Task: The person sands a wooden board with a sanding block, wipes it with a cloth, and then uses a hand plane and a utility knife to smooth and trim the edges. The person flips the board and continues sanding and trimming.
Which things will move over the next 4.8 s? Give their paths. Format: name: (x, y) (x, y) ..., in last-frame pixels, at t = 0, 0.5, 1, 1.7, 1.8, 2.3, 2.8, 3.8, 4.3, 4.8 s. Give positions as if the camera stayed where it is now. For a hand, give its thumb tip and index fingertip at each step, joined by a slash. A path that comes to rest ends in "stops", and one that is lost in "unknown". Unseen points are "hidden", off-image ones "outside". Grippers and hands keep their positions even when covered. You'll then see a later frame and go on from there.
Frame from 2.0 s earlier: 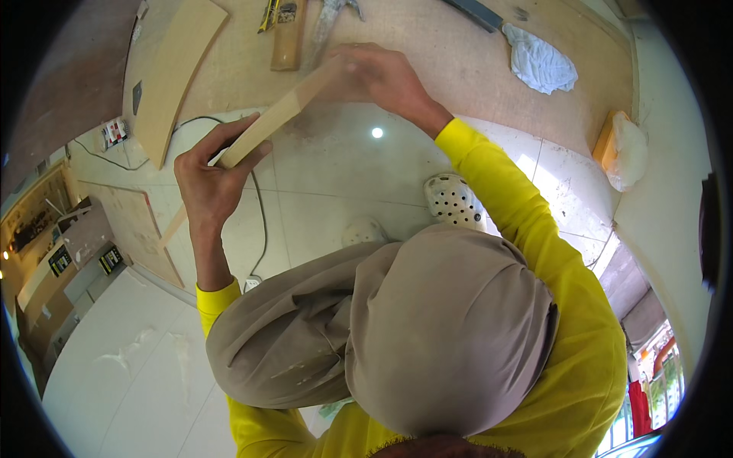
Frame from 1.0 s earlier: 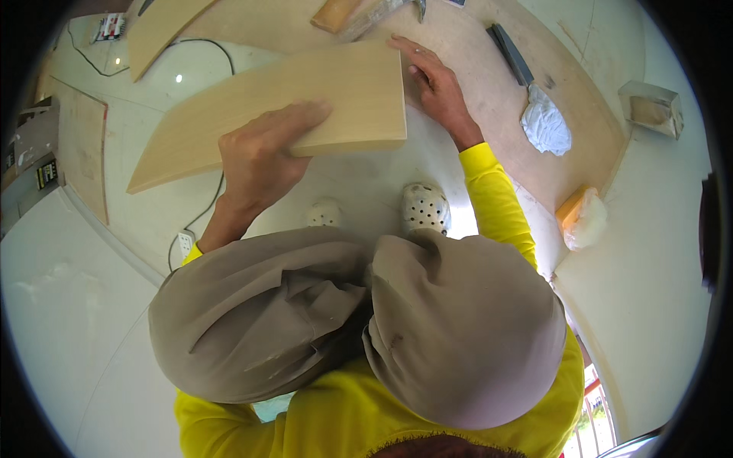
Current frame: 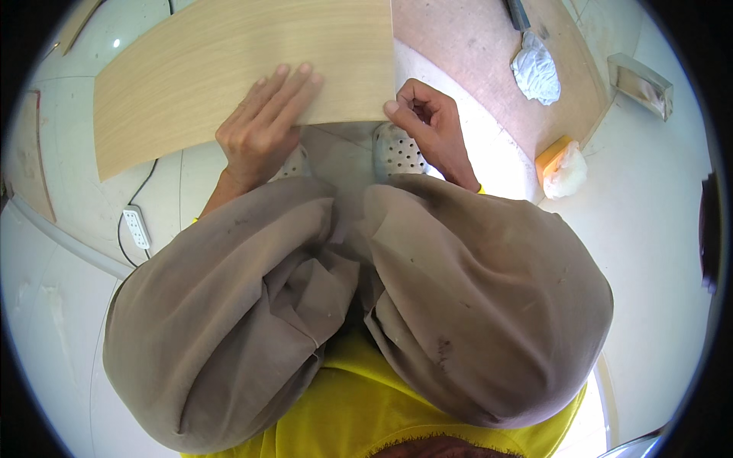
light wooden board: (246, 66) (248, 53) (242, 43) (239, 42) (237, 44) (234, 49) (245, 55) stops
dark folded sandpaper block: (517, 11) (517, 11) (517, 11) (517, 11) (517, 11) outside outside outside outside (412, 1)
left hand: (277, 100)/(317, 78) (278, 105)/(317, 77) (263, 101)/(304, 62) (261, 107)/(304, 62) (261, 108)/(302, 63) (271, 97)/(309, 66) (301, 100)/(318, 86) (280, 111)/(320, 84) (295, 99)/(315, 86) (297, 99)/(315, 86)
right hand: (385, 103)/(401, 120) outside (529, 66)/(549, 54) (521, 15)/(541, 7) outside outside outside outside outside outside

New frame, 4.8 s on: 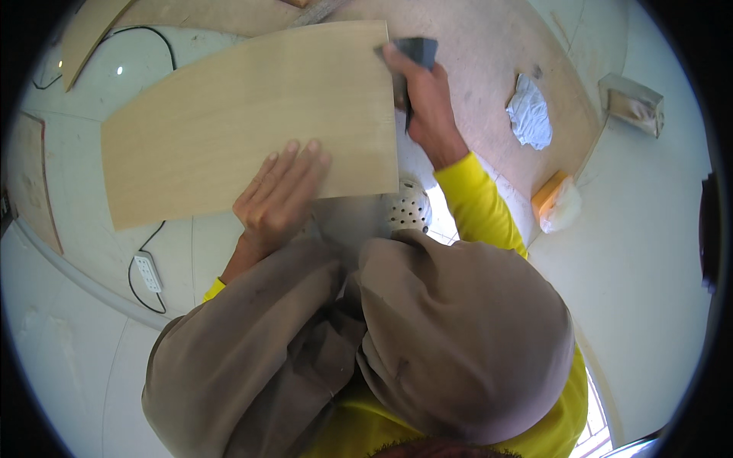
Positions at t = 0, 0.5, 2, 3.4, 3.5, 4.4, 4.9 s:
dark folded sandpaper block: (409, 63) (406, 38) (417, 140) (430, 91) (438, 101) (422, 37) (423, 40)
left hand: (303, 168)/(320, 154) (290, 170)/(318, 152) (265, 181)/(305, 142) (265, 167)/(306, 136) (265, 166)/(307, 134) (270, 171)/(307, 140) (271, 173)/(309, 139)
right hand: (385, 45)/(383, 52) (380, 25)/(377, 34) (380, 124)/(368, 129) (378, 88)/(374, 89) (383, 97)/(378, 94) (372, 31)/(371, 41) (373, 30)/(368, 43)

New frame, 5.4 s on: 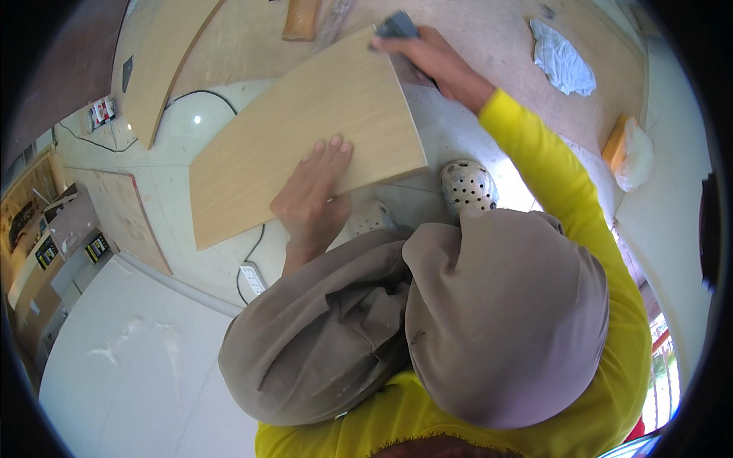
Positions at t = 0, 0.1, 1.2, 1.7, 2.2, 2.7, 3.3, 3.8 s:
light wooden board: (302, 133) (303, 131) (278, 114) (281, 114) (286, 112) (271, 106) (248, 78) (254, 77)
dark folded sandpaper block: (397, 33) (388, 8) (504, 9) stops
white cloth: (562, 60) (562, 60) (551, 54) (378, 37) (451, 43) (279, 178) (313, 10) (423, 55)
left hand: (332, 178)/(345, 145) (332, 175)/(346, 143) (292, 137)/(284, 100) (293, 137)/(287, 99) (293, 145)/(289, 108) (275, 120)/(267, 92) (257, 64)/(234, 46) (268, 76)/(242, 57)
right hand: (373, 39)/(381, 51) (360, 17)/(374, 28) (555, 70)/(567, 48) (376, 35)/(360, 19) (456, 48)/(426, 13) (328, 203)/(286, 166) (308, 22)/outside (408, 40)/(413, 22)

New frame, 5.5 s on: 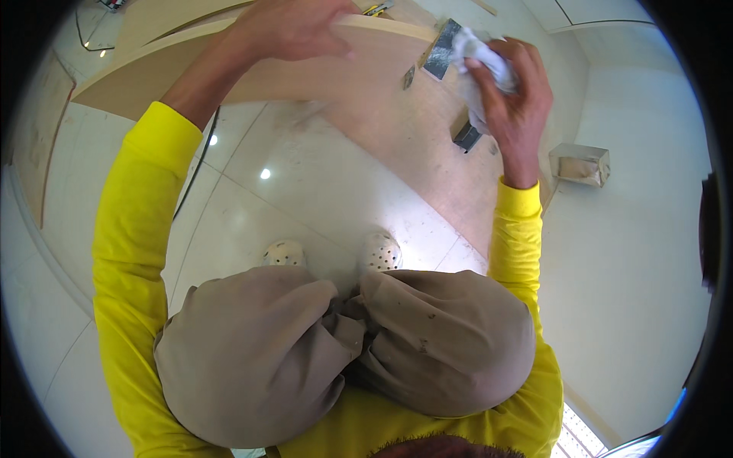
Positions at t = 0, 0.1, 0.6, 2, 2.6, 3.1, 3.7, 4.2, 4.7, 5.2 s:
light wooden board: (269, 74) (271, 73) (259, 74) (263, 83) (268, 87) (273, 83) (262, 86) (257, 88) (253, 98) (250, 113)
white cloth: (481, 66) (438, 48) (410, 43) (452, 78) (447, 87) (474, 97) (462, 102) (473, 98) (458, 113) (440, 119)
left hand: (340, 53)/(346, 31) (342, 52)/(347, 29) (340, 49)/(347, 25) (341, 63)/(343, 28) (338, 68)/(340, 33) (336, 74)/(336, 38) (338, 88)/(338, 55) (338, 86)/(337, 55) (337, 105)/(335, 86) (322, 122)/(331, 101)
right hand: (474, 60)/(489, 45) (434, 46)/(443, 27) (405, 36)/(413, 19) (434, 49)/(447, 42) (428, 59)/(432, 46) (461, 55)/(468, 53) (451, 65)/(453, 61) (468, 56)/(474, 56) (455, 76)/(463, 72) (436, 92)/(447, 89)

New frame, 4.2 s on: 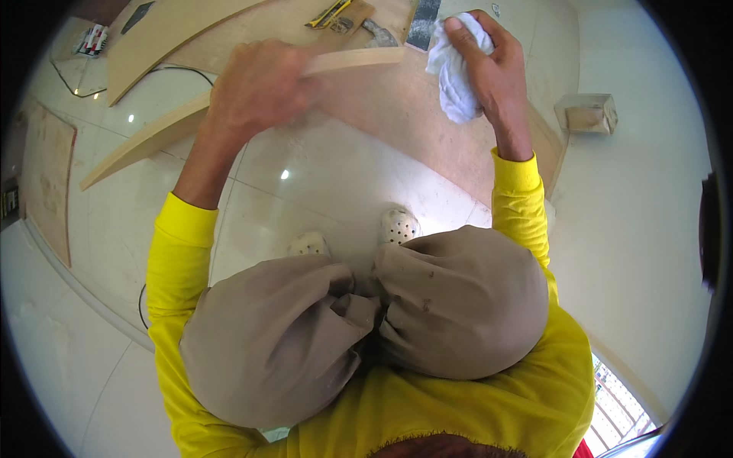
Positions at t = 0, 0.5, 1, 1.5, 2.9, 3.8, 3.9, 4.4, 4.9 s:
light wooden board: (252, 97) (252, 107) (253, 121) (284, 148) (248, 167) (234, 160) stops
white cloth: (456, 66) (446, 83) (430, 92) (424, 155) (313, 157) (332, 150) (315, 148) (332, 152) (235, 158)
left hand: (324, 81)/(317, 53) (327, 99)/(321, 82) (316, 117)/(320, 96) (303, 180)/(328, 155) (180, 174)/(155, 169) (180, 180)/(160, 174) (180, 179)/(160, 173) (179, 180)/(161, 173) (178, 185)/(160, 175)
right hand: (440, 26)/(449, 25) (434, 48)/(443, 43) (419, 67)/(431, 63) (414, 147)/(416, 136) (298, 169)/(278, 165) (338, 154)/(316, 153) (318, 153)/(300, 155) (338, 148)/(318, 152) (237, 158)/(223, 161)

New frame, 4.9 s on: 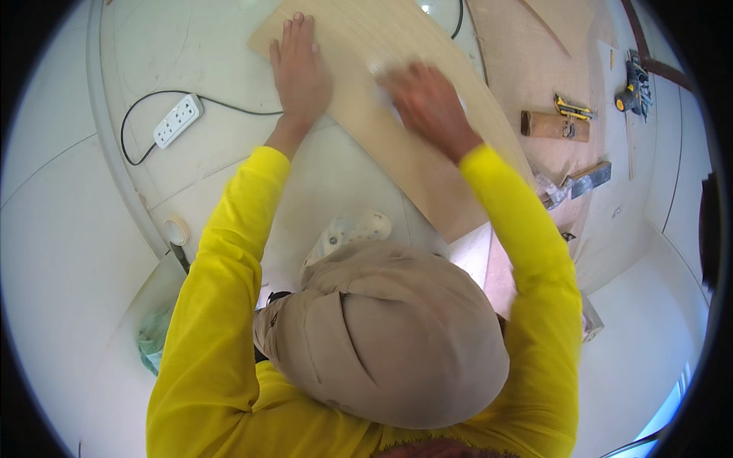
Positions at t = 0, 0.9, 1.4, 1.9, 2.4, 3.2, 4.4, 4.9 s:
white cloth: (401, 97) (382, 13) (379, 18) (371, 19) (360, 39) (443, 103) (479, 91) (401, 10)
left hand: (317, 45)/(312, 15) (319, 44)/(320, 16) (320, 37)/(324, 15) (310, 38)/(323, 15) (306, 36)/(323, 14) (294, 40)/(311, 18) (338, 46)/(309, 18) (332, 47)/(304, 19)
right hand: (402, 98)/(389, 85) (385, 11)/(385, 2) (385, 19)/(379, 8) (379, 17)/(372, 9) (350, 32)/(340, 26) (445, 98)/(445, 82) (473, 70)/(478, 63) (406, 10)/(413, 2)

